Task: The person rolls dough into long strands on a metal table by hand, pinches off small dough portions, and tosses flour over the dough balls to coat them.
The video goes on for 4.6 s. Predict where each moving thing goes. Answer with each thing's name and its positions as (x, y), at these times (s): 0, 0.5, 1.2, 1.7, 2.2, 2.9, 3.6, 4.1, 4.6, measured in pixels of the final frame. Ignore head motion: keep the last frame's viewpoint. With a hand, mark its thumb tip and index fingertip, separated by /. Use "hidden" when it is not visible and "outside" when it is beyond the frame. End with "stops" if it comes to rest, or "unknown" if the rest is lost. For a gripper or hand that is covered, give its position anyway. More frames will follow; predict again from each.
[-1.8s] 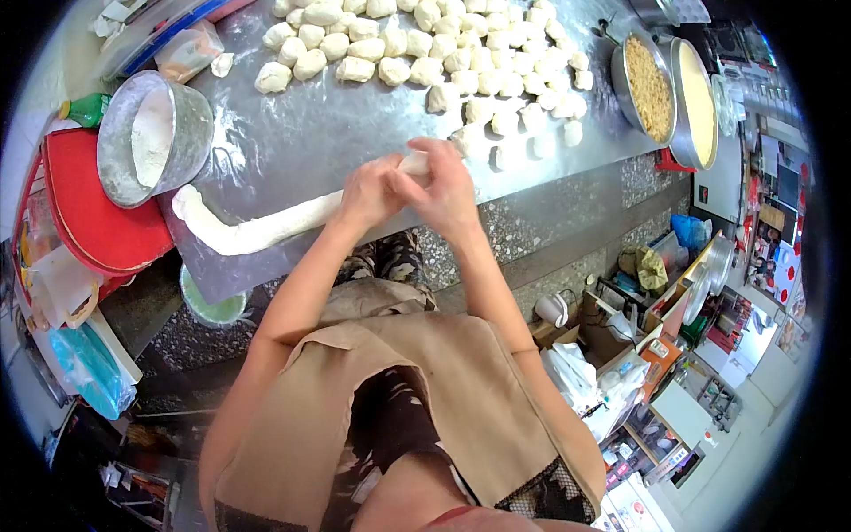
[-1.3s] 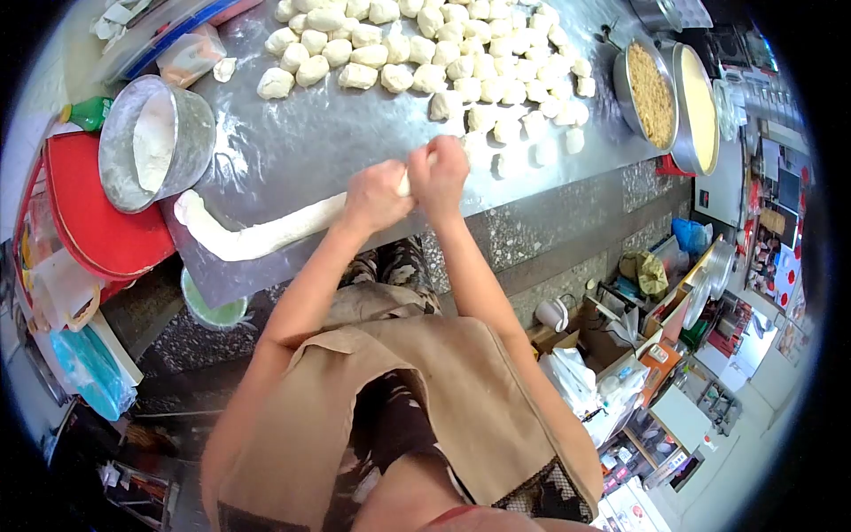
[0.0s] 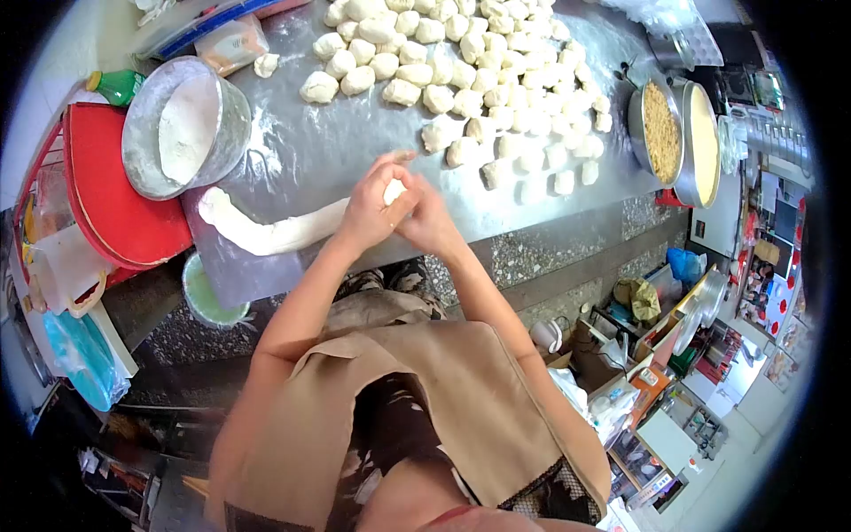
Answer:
long dough strand: (295, 233) (287, 233) (285, 227) (292, 231) (306, 232) (323, 235) (324, 234) (326, 233) (421, 251)
small dough ball: hidden hidden hidden (420, 144) (411, 161) stops
left hand: (421, 196)/(408, 181) (397, 206)/(389, 184) (389, 215)/(377, 179) (397, 233)/(387, 222) (395, 246)/(390, 209) (416, 233)/(405, 226) (409, 238)/(403, 221) (403, 237)/(395, 213) (370, 262)/(369, 235)
right hand: (387, 214)/(390, 182) (366, 194)/(380, 177) (370, 190)/(378, 174) (394, 158)/(407, 145) (386, 229)/(393, 214) (452, 187)/(467, 174) (392, 219)/(403, 219) (364, 252)/(376, 210) (485, 253)/(489, 219)

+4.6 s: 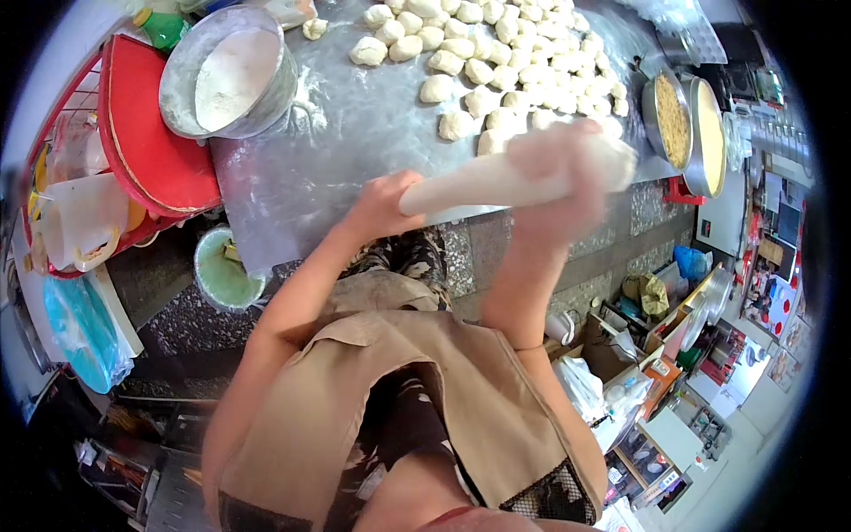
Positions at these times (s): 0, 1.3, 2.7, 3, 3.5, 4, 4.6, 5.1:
long dough strand: (492, 181) (306, 181) (302, 196) (298, 195) (281, 191) (298, 190) (306, 191) (295, 194)
small dough ball: hidden hidden hidden (381, 147) (394, 106) (405, 74) stops
left hand: (421, 212)/(422, 183) (257, 194)/(241, 169) (397, 168)/(383, 139) (376, 155)/(369, 144) (361, 139)/(349, 136) (377, 171)/(368, 150) (374, 165)/(360, 141) (359, 168)/(352, 155)
right hand: (577, 149)/(577, 123) (351, 152)/(358, 118) (370, 159)/(381, 130) (353, 135)/(365, 134) (383, 138)/(390, 102) (346, 147)/(357, 140) (346, 168)/(354, 146) (333, 135)/(345, 124)

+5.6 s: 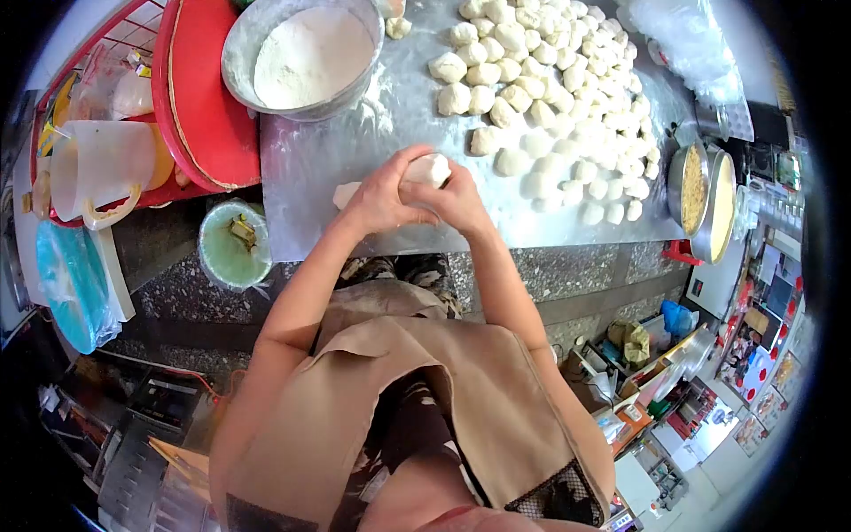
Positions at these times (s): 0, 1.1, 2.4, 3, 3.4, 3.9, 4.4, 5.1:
long dough strand: (383, 189) (403, 191) (458, 219) (468, 227) (438, 223) (436, 281) (422, 208) (408, 37)
small dough ball: hidden hidden (470, 211) (512, 192) stops
small dough ball: hidden hidden hidden hidden hidden (465, 198) (482, 198) (482, 198)
left hand: (438, 210)/(428, 165) (418, 207)/(411, 172) (473, 233)/(472, 210) (488, 246)/(485, 225) (440, 237)/(441, 213) (451, 291)/(443, 281) (419, 220)/(418, 192) (380, 157)/(382, 148)
right hand: (406, 184)/(411, 171) (400, 201)/(405, 175) (469, 208)/(481, 205) (454, 253)/(460, 225) (433, 221)/(449, 210) (454, 195)/(470, 189) (418, 217)/(429, 200) (405, 43)/(410, 34)

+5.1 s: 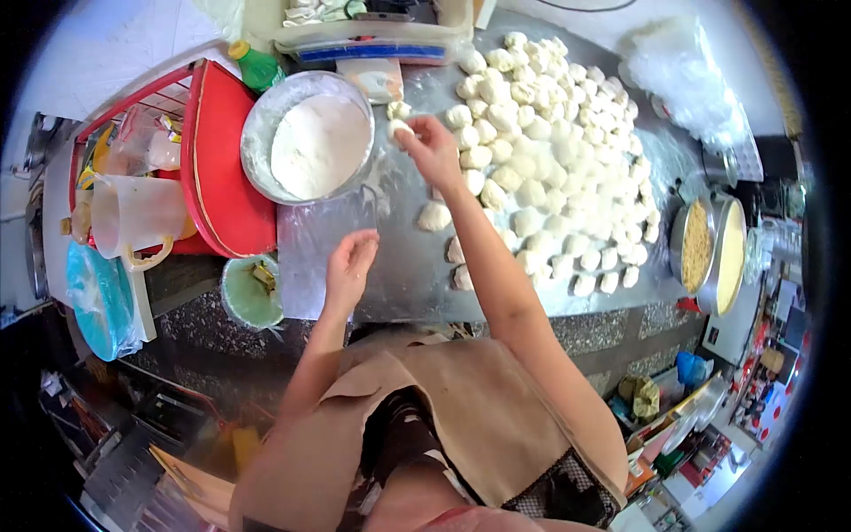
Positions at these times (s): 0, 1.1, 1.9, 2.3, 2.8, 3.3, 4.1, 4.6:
left hand: (371, 245)/(374, 235) (307, 214)/(306, 204) (469, 248)/(470, 238) (335, 222)/(328, 217) (289, 202)/(290, 202) (466, 201)/(465, 205) (507, 217)/(502, 215) (467, 241)/(464, 225)
right hand: (397, 137)/(403, 126) (317, 172)/(316, 156) (625, 228)/(620, 222) (568, 187)/(557, 164) (300, 185)/(304, 177) (598, 154)/(600, 143) (616, 268)/(612, 263) (482, 140)/(482, 143)

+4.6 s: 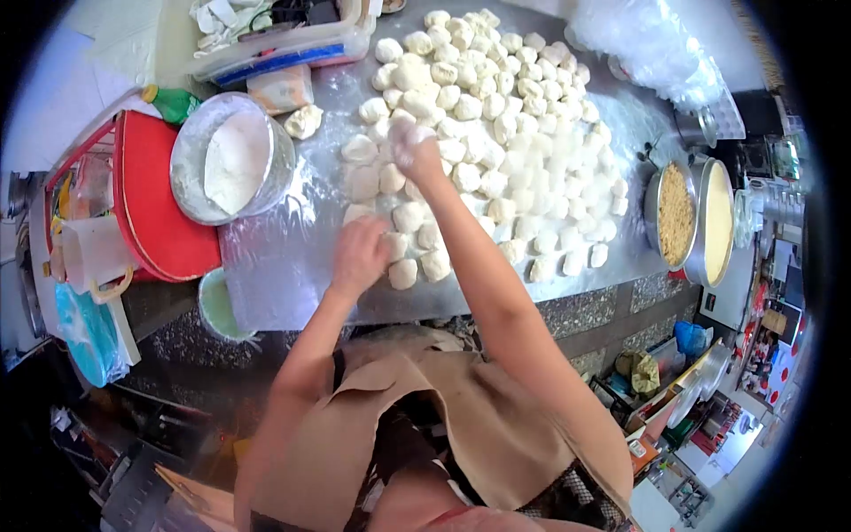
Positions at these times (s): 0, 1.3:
left hand: (387, 240)/(383, 224) (367, 132)/(359, 104)
right hand: (392, 132)/(395, 134) (402, 81)/(405, 53)

